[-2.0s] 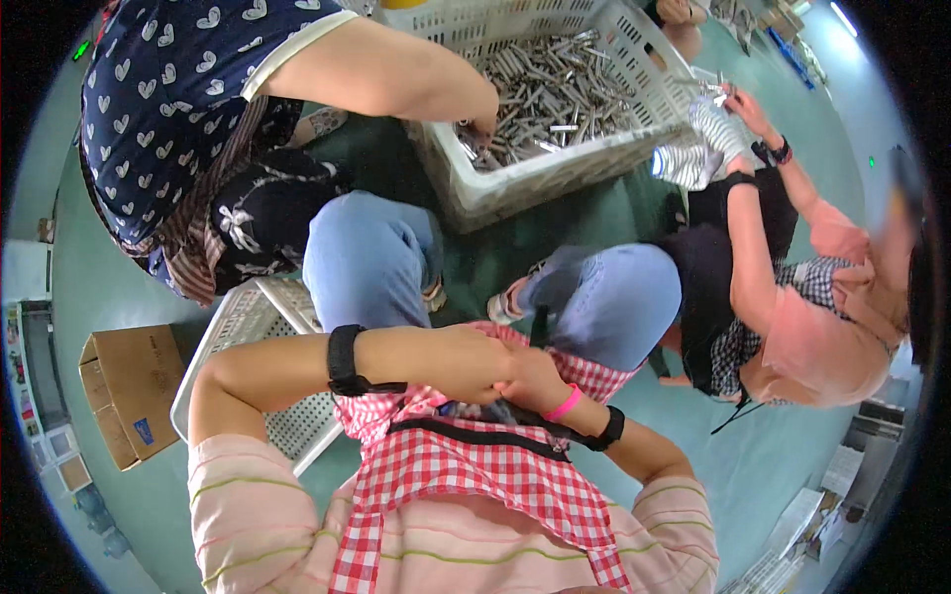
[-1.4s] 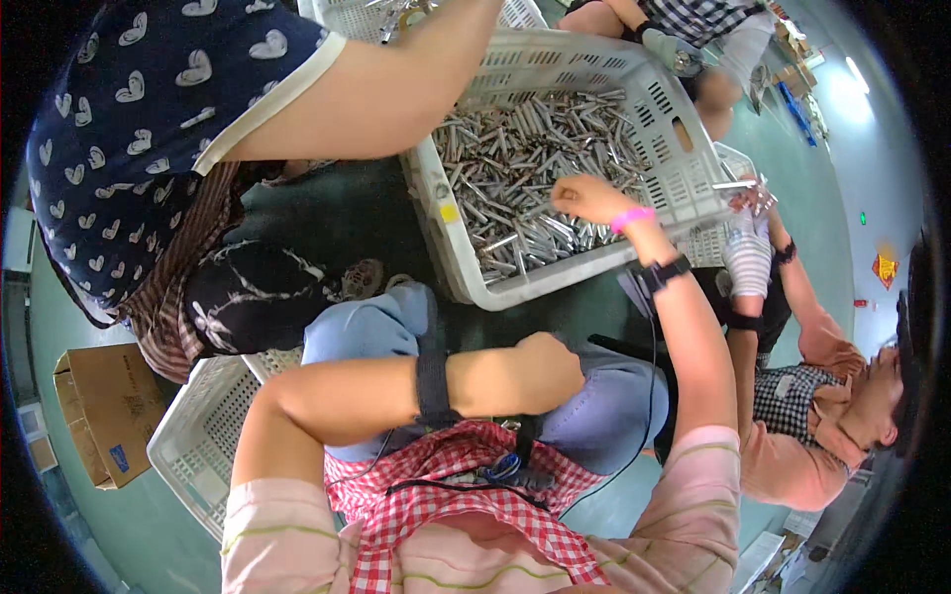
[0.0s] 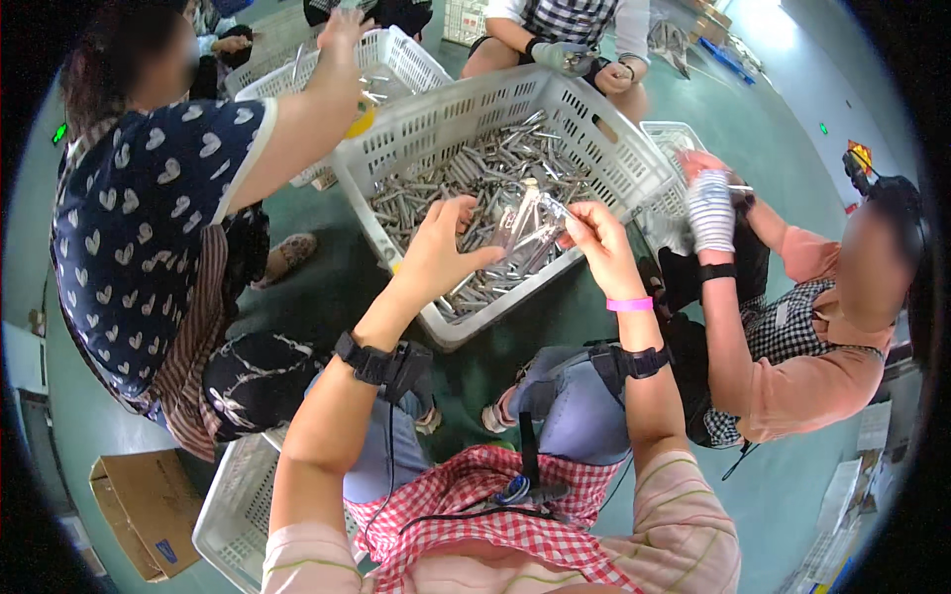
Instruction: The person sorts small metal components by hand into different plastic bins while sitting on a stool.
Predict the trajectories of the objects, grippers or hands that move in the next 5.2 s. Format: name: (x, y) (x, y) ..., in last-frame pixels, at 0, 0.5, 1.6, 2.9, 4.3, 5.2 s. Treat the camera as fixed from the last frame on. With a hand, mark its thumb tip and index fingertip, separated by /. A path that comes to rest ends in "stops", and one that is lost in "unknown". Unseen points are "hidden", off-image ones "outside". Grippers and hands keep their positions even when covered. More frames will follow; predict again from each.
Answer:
bunch of silver metal tubes: (526, 226) (618, 139) (695, 12) (486, 229) (481, 236) (483, 244)
single silver metal tube: hidden hidden hidden hidden (538, 235) (556, 241)
left hand: (496, 249)/(474, 198) (507, 245)/(495, 206) (524, 254)/(521, 225) (516, 251)/(512, 230) (524, 252)/(517, 231) (529, 259)/(514, 241)
right hand: (571, 218)/(567, 213) (656, 139)/(656, 125) (799, 41)/(801, 30) (539, 221)/(542, 201) (553, 255)/(565, 222) (591, 243)/(602, 238)

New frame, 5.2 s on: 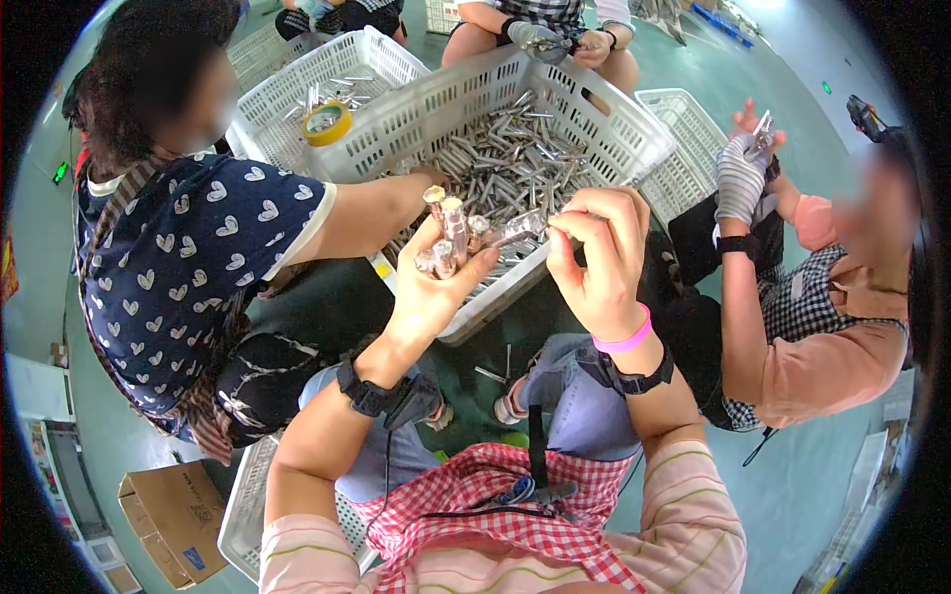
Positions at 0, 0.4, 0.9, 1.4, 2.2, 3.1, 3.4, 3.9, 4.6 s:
bunch of silver metal tubes: (450, 238) (433, 234) (445, 245) (457, 254) (457, 251) (455, 254) (466, 240) (465, 231) (453, 257)
single silver metal tube: (520, 227) (483, 214) (508, 243) (524, 252) (527, 252) (526, 244) (528, 236) (552, 207) (492, 257)
left hand: (497, 249)/(482, 231) (480, 243)/(473, 224) (487, 258)/(474, 236) (490, 262)/(472, 247) (493, 260)/(478, 242) (483, 256)/(470, 234) (503, 258)/(497, 230) (478, 260)/(464, 245) (453, 217)/(486, 242)
right hand: (556, 225)/(564, 218) (587, 224)/(583, 231) (558, 252)/(563, 238) (560, 257)/(570, 247) (568, 254)/(574, 243) (563, 239)/(565, 233) (515, 248)/(501, 227) (540, 207)/(516, 210) (486, 254)/(463, 254)

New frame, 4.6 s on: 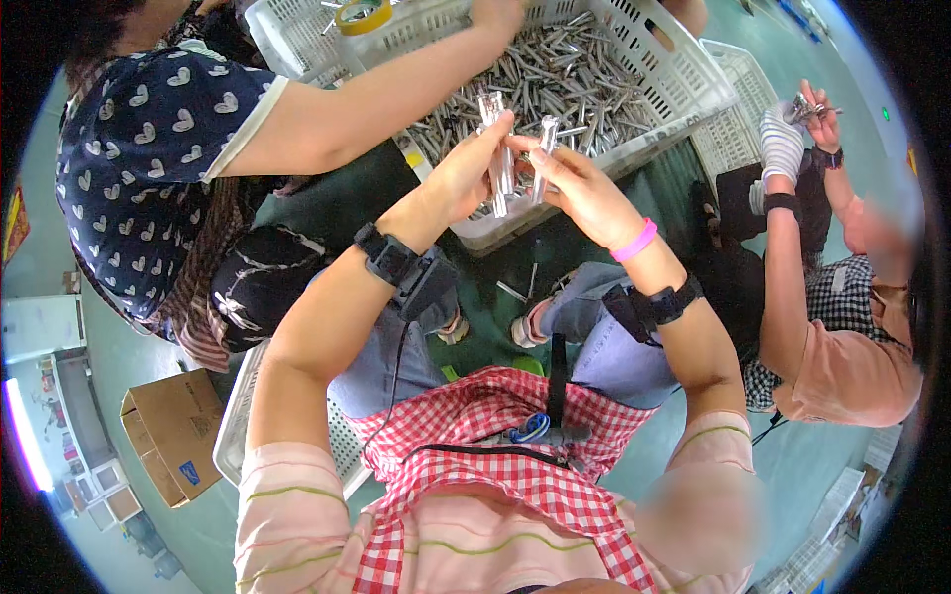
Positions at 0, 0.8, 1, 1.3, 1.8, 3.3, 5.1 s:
bunch of silver metal tubes: (496, 151) (567, 124) (583, 118) (577, 127) (529, 130) (495, 154) hidden
single silver metal tube: (544, 154) (612, 91) (627, 95) (623, 102) (583, 122) (571, 130) (568, 152)
left hand: (502, 107)/(535, 141) (520, 100)/(532, 113) (503, 122)/(512, 126) (557, 165)/(553, 122) (546, 122)/(551, 106) (503, 156)/(481, 120) (533, 163)/(533, 145)
right hand: (539, 149)/(510, 148) (608, 100)/(566, 82) (623, 98)/(579, 80) (632, 103)/(594, 89) (587, 116)/(545, 102) (553, 143)/(539, 133) (565, 165)/(557, 132)

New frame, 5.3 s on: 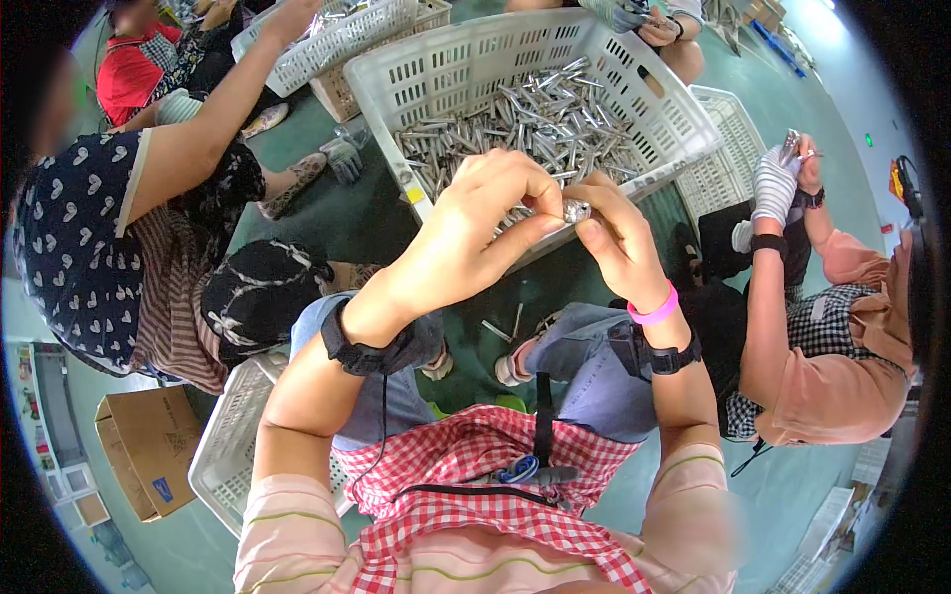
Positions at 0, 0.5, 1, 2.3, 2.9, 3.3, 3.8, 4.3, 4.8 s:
single silver metal tube: (575, 212) (582, 212) (578, 212) (583, 211) (576, 215) (602, 201) (542, 235) (579, 270) (582, 305)
left hand: (549, 220)/(545, 205) (538, 209)/(543, 196) (539, 219)/(550, 203) (547, 222)/(556, 205) (545, 230)/(548, 212) (510, 175)/(517, 207) (579, 254)/(588, 215) (597, 292)/(608, 263) (592, 307)/(622, 266)
right hand: (573, 222)/(559, 191) (592, 214)/(569, 199) (585, 219)/(580, 199) (587, 216)/(580, 197) (577, 224)/(573, 200) (603, 215)/(577, 198) (564, 249)/(536, 220) (636, 247)/(542, 236) (599, 281)/(539, 296)

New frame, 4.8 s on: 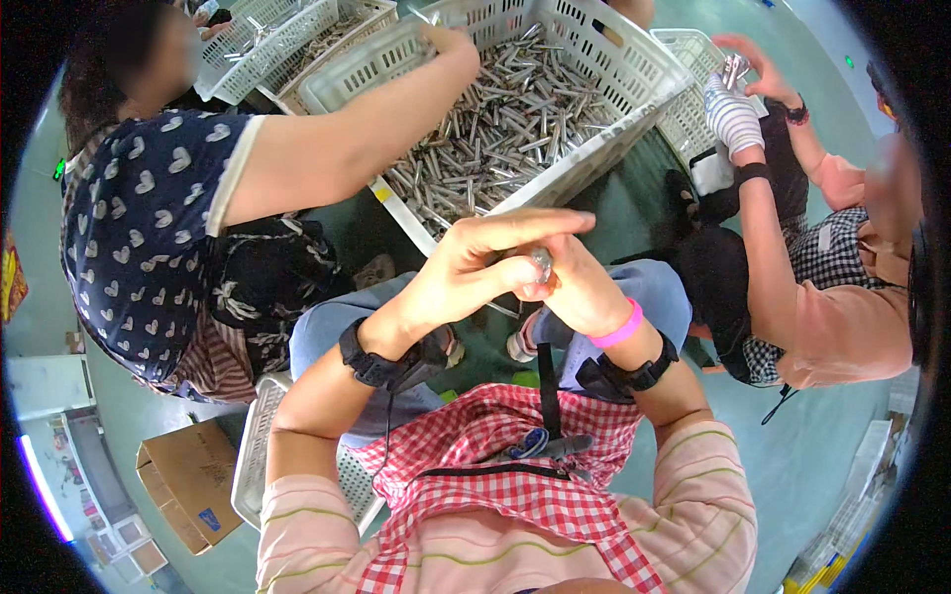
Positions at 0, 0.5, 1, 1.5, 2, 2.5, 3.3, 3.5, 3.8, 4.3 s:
single silver metal tube: (539, 266) (536, 257) (546, 265) (542, 266) (556, 268) (556, 249) (561, 243) (557, 242) stops
left hand: (540, 264)/(573, 218) (543, 267)/(556, 234) (555, 290)/(570, 245) (543, 276)/(565, 248) (548, 301)/(573, 243) (550, 305)/(575, 226) (522, 256)/(527, 241) stops
right hand: (552, 238)/(503, 265) (567, 229)/(527, 293) (578, 244)/(536, 303) (572, 252)/(540, 300) (584, 265)/(546, 300) (539, 261)/(533, 254) (555, 255)/(553, 235) (544, 254)/(551, 237) (533, 257)/(550, 240) (529, 261)/(550, 247)

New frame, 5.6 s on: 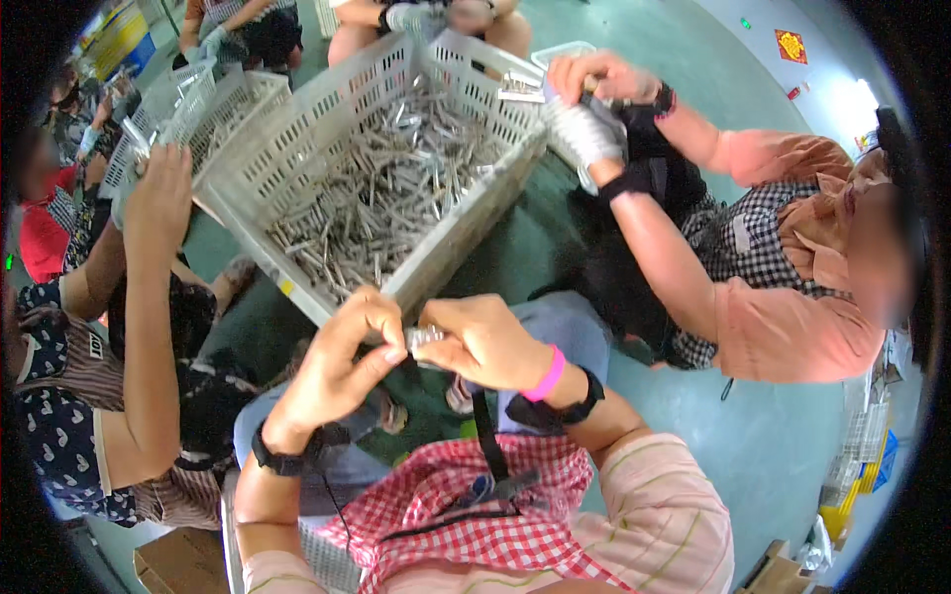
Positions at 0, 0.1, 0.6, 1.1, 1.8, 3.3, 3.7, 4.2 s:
single silver metal tube: (425, 340) (429, 339) (445, 311) (451, 324) (438, 340) (440, 337) (438, 341) (432, 351)
left hand: (406, 349)/(396, 339) (406, 352)/(397, 343) (372, 306)/(369, 304) (396, 329)/(400, 311) (405, 351)/(404, 339) (401, 351)/(398, 338) (404, 359)/(405, 346) (406, 362)/(401, 352)
right hand: (414, 352)/(430, 333) (418, 349)/(429, 332) (433, 322)/(445, 312) (436, 334)/(440, 319) (424, 350)/(446, 330) (427, 345)/(446, 324) (425, 353)/(445, 336) (422, 363)/(437, 348)

